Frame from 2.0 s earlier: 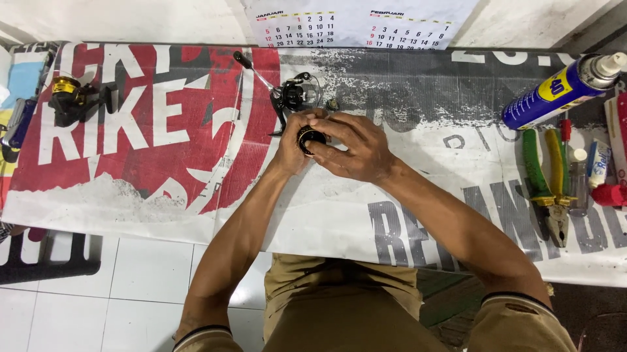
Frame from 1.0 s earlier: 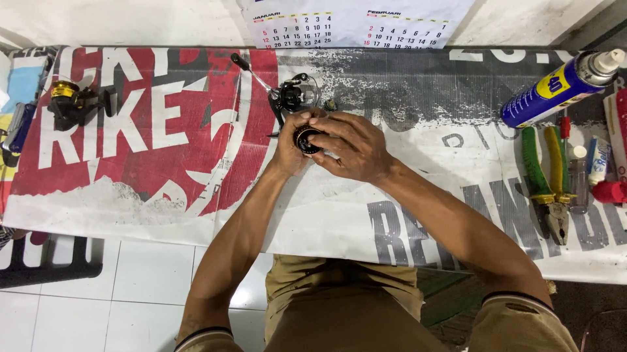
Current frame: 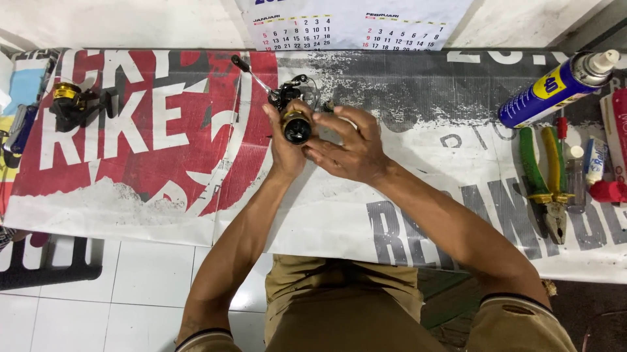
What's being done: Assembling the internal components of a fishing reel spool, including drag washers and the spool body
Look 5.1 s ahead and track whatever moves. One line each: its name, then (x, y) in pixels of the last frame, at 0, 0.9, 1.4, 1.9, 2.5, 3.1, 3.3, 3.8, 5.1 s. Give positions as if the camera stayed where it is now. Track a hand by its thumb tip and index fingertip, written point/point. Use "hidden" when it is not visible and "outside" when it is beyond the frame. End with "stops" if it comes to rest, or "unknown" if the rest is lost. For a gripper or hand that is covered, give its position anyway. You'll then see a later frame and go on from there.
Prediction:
black and gold reel spool: (296, 126) (316, 131) (314, 130) (314, 134) (313, 132) (314, 128) (317, 127) (318, 126) (315, 122)
left hand: (262, 111)/(314, 122) (305, 105)/(333, 125) (303, 98)/(331, 114) (302, 104)/(327, 118) (297, 102)/(327, 122) (294, 100)/(326, 123) (301, 94)/(331, 114) (305, 105)/(328, 119) (301, 107)/(316, 109)
right hand: (310, 148)/(306, 141) (315, 147)/(317, 136) (318, 146)/(317, 133) (316, 148)/(310, 139) (317, 147)/(310, 140) (316, 145)/(309, 131) (318, 145)/(307, 130) (319, 143)/(313, 126) (321, 137)/(320, 124)

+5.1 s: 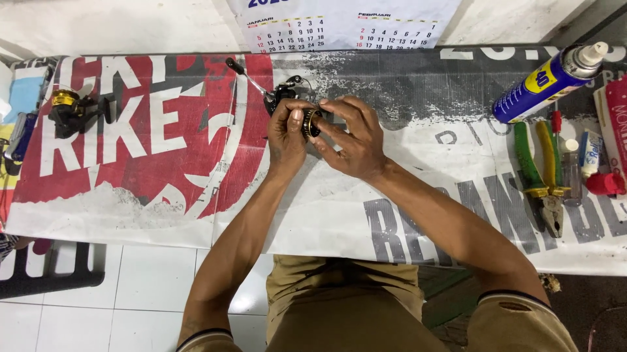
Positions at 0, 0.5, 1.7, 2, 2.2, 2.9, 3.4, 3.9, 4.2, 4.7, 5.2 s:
left hand: (295, 108)/(310, 109) (274, 101)/(309, 105) (305, 109)/(326, 121) (302, 108)/(323, 117) (293, 106)/(317, 112) (283, 103)/(317, 113) (293, 107)/(324, 116) (293, 106)/(323, 116) (296, 105)/(324, 115) (279, 101)/(316, 111) (282, 102)/(316, 110)
right hand: (315, 136)/(315, 123) (316, 146)/(315, 130) (312, 149)/(312, 125) (314, 148)/(313, 126) (315, 148)/(315, 128) (318, 155)/(316, 135) (314, 148)/(310, 129) (315, 149)/(311, 130) (313, 147)/(310, 131) (327, 139)/(331, 120) (323, 137)/(324, 131)

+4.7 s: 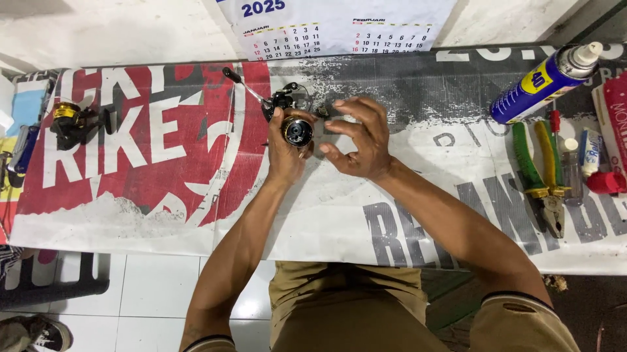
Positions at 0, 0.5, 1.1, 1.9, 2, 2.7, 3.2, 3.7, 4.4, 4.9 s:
black and gold reel spool: (298, 131) (301, 132) (309, 130) (305, 131) (306, 130) (295, 129) (306, 130) (308, 130) (316, 136) (352, 93)
left hand: (276, 109)/(313, 117) (278, 110)/(313, 116) (293, 115)/(315, 116) (287, 112)/(313, 115) (287, 112)/(312, 115) (278, 110)/(311, 123) (289, 111)/(313, 121) (287, 111)/(309, 116) (293, 116)/(321, 117) (238, 88)/(243, 92)
right hand: (324, 145)/(327, 126) (320, 143)/(321, 137) (311, 150)/(307, 134) (314, 150)/(308, 127) (312, 150)/(312, 131) (326, 135)/(329, 132) (323, 136)/(315, 130) (313, 152)/(311, 134) (312, 157)/(314, 119) (343, 108)/(367, 70)

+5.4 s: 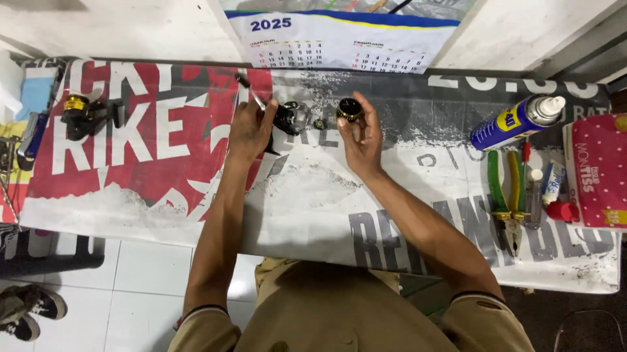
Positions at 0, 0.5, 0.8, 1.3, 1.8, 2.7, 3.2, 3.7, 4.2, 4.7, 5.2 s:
black and gold reel spool: (349, 110) (352, 110) (342, 115) (335, 130) (329, 142) (330, 134) (334, 118) (326, 122) (320, 124) (319, 127) (310, 130)
black fishing reel body with silver crank: (284, 117) (263, 113) (275, 107) (275, 122) (286, 131) (274, 124) (287, 121) (295, 121) stops
left hand: (284, 102)/(271, 117) (243, 98)/(258, 110) (254, 95)/(286, 114) (250, 103)/(279, 122) (274, 109)/(296, 128) (249, 93)/(276, 112) (270, 114)/(278, 107) (281, 110)/(289, 114) (287, 112)/(293, 115) (286, 114)/(294, 115) (278, 113)/(297, 113)
right hand: (341, 122)/(358, 95) (345, 121)/(358, 94) (334, 126)/(347, 97) (327, 140)/(331, 110) (321, 152)/(328, 121) (319, 143)/(331, 117) (336, 129)/(343, 99) (328, 132)/(336, 105) (320, 136)/(330, 108) (314, 136)/(324, 110) (307, 140)/(315, 113)

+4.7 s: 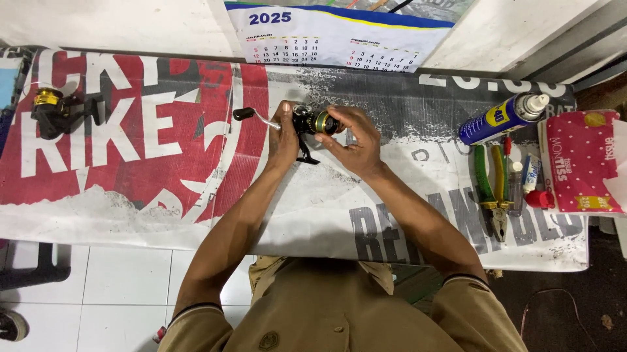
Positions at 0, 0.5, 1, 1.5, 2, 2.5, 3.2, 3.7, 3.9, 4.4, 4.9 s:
black and gold reel spool: (325, 123) (320, 127) (319, 125) (319, 124) (315, 125) (317, 122) (312, 123) (310, 123) (309, 122) (317, 123) (318, 125)
left hand: (289, 111)/(293, 112) (282, 110)/(297, 110) (281, 113)/(301, 118) (274, 121)/(293, 120) (276, 105)/(296, 105) (275, 107)/(296, 112) (272, 111)/(294, 116) (273, 110)/(294, 115) (272, 110)/(295, 116) (287, 105)/(290, 103) (288, 107)/(300, 112)
right hand: (319, 133)/(332, 107) (316, 136)/(327, 109) (313, 136)/(325, 109) (314, 129)/(323, 112) (310, 135)/(320, 107) (312, 131)/(321, 105) (313, 135)/(316, 105) (316, 138)/(317, 110) (318, 134)/(313, 113) (318, 134)/(327, 117) (315, 134)/(330, 116)

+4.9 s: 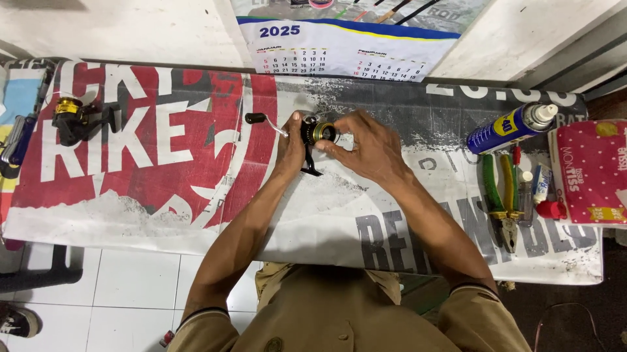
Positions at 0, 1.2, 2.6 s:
left hand: (296, 116)/(307, 120) (305, 116)/(313, 116) (321, 111)/(326, 126)
right hand: (322, 142)/(336, 125) (329, 127)/(334, 110) (336, 138)/(331, 105)

